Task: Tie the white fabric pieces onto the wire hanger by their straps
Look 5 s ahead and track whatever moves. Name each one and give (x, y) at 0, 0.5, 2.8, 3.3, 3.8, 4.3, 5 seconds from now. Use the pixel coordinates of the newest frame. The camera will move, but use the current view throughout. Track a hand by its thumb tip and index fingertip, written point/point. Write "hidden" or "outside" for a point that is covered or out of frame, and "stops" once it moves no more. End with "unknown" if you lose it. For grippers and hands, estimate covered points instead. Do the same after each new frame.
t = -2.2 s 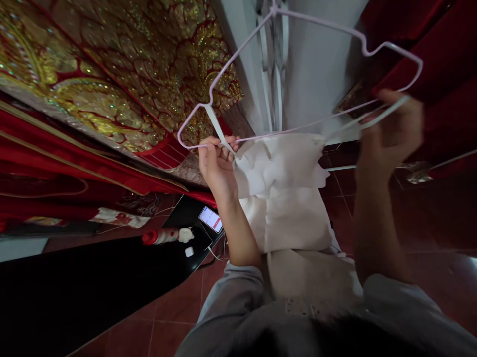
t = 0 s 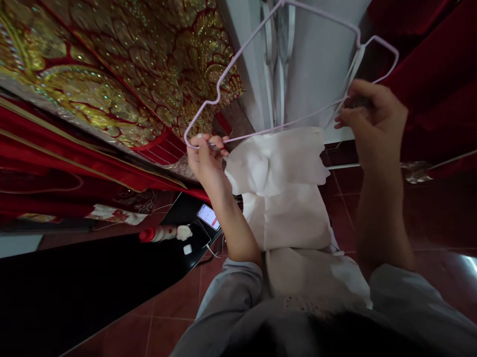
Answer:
pink wire hanger: (287, 74) (290, 73) (284, 75) (294, 77) (299, 78) (293, 71) (289, 71)
left hand: (199, 132)/(204, 141) (193, 130)/(196, 141) (199, 134)/(206, 141) (235, 147)/(242, 154) (197, 140)/(196, 134) (214, 136)/(222, 143) (204, 134)/(214, 143)
right hand: (338, 115)/(350, 90) (375, 86)/(429, 13) (310, 149)/(305, 113) (292, 152)/(293, 128) (295, 154)/(294, 130) (338, 113)/(357, 75) (359, 87)/(396, 15)

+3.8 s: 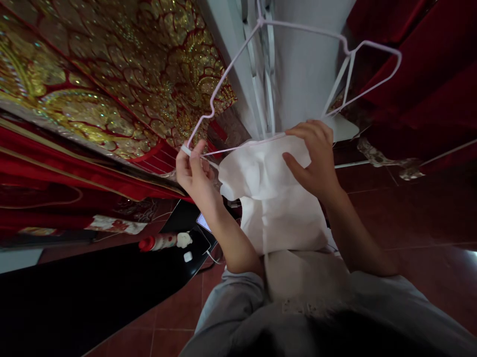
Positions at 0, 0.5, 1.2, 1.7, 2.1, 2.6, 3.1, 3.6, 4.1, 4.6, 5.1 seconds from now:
pink wire hanger: (282, 87) (276, 81) (272, 81) (280, 80) (274, 86) (277, 85) (272, 86) (274, 81) (278, 83) (271, 85) (267, 85)
left hand: (190, 149)/(189, 143) (206, 145)/(214, 151) (197, 142)/(206, 150) (199, 144)/(208, 151) (190, 159)/(193, 147) (186, 146)/(180, 128) (192, 123)/(184, 112) (195, 142)/(204, 150) (201, 141)/(211, 150) (186, 139)/(200, 132) (203, 148)/(217, 148)
right hand: (285, 157)/(283, 135) (324, 116)/(338, 81) (341, 92)/(366, 28) (330, 129)/(365, 85) (296, 146)/(295, 127) (295, 150)/(295, 128) (289, 155)/(291, 131) (374, 99)/(394, 73) (307, 129)/(309, 86) (285, 158)/(281, 136) (285, 152)/(280, 135)

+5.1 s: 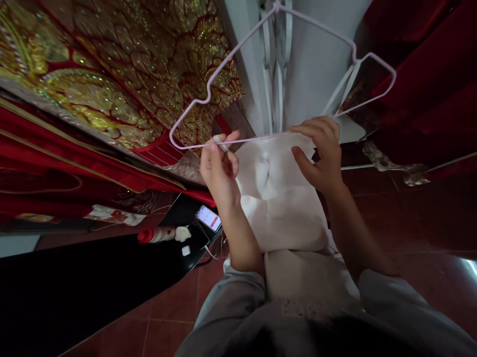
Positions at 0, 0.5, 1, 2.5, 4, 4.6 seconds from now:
left hand: (210, 141)/(224, 142) (210, 136)/(220, 145) (213, 137)/(223, 146) (189, 120)/(196, 122) (197, 136)/(209, 146) (234, 147)/(246, 151)
right hand: (294, 150)/(290, 132) (339, 133)/(334, 130) (389, 71)/(439, 17) (306, 148)/(313, 125) (345, 114)/(346, 71) (290, 151)/(287, 137)

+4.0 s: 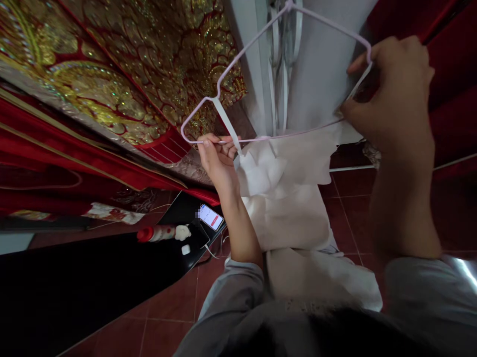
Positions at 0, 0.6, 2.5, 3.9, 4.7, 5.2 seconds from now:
left hand: (203, 133)/(214, 143) (243, 144)/(253, 149) (218, 133)/(236, 146) (222, 109)/(213, 109) (197, 132)/(201, 130) (211, 135)/(214, 133)
right hand: (351, 114)/(353, 71) (295, 150)/(293, 135) unknown

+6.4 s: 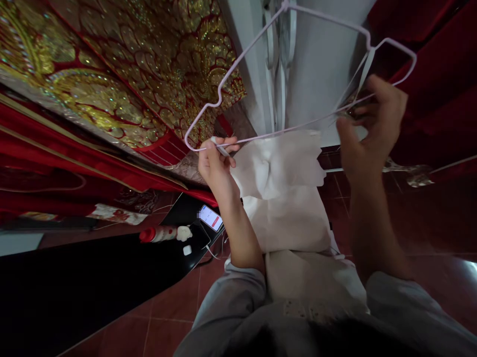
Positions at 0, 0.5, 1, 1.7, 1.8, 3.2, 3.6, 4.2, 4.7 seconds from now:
left hand: (208, 139)/(222, 144) (207, 134)/(220, 146) (208, 137)/(222, 147) (211, 149)/(219, 145) (191, 161)/(188, 147) (198, 136)/(197, 141) (210, 135)/(205, 144) unknown
right hand: (332, 128)/(350, 89) (372, 98)/(425, 6) unknown

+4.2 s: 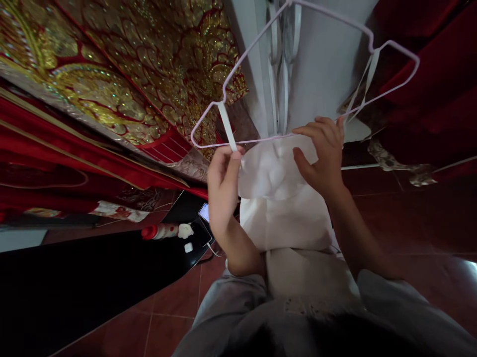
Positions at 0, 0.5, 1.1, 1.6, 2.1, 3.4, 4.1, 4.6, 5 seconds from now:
pink wire hanger: (300, 74) (297, 73) (299, 68) (309, 63) (313, 65) (295, 67) (306, 69) stops
right hand: (293, 150)/(291, 133) (292, 152)/(289, 131) (360, 86)/(355, 69) (353, 91)/(370, 42) (310, 144)/(329, 105) (375, 83)/(403, 56) (314, 146)/(310, 105) (302, 149)/(298, 129) (307, 145)/(301, 124)

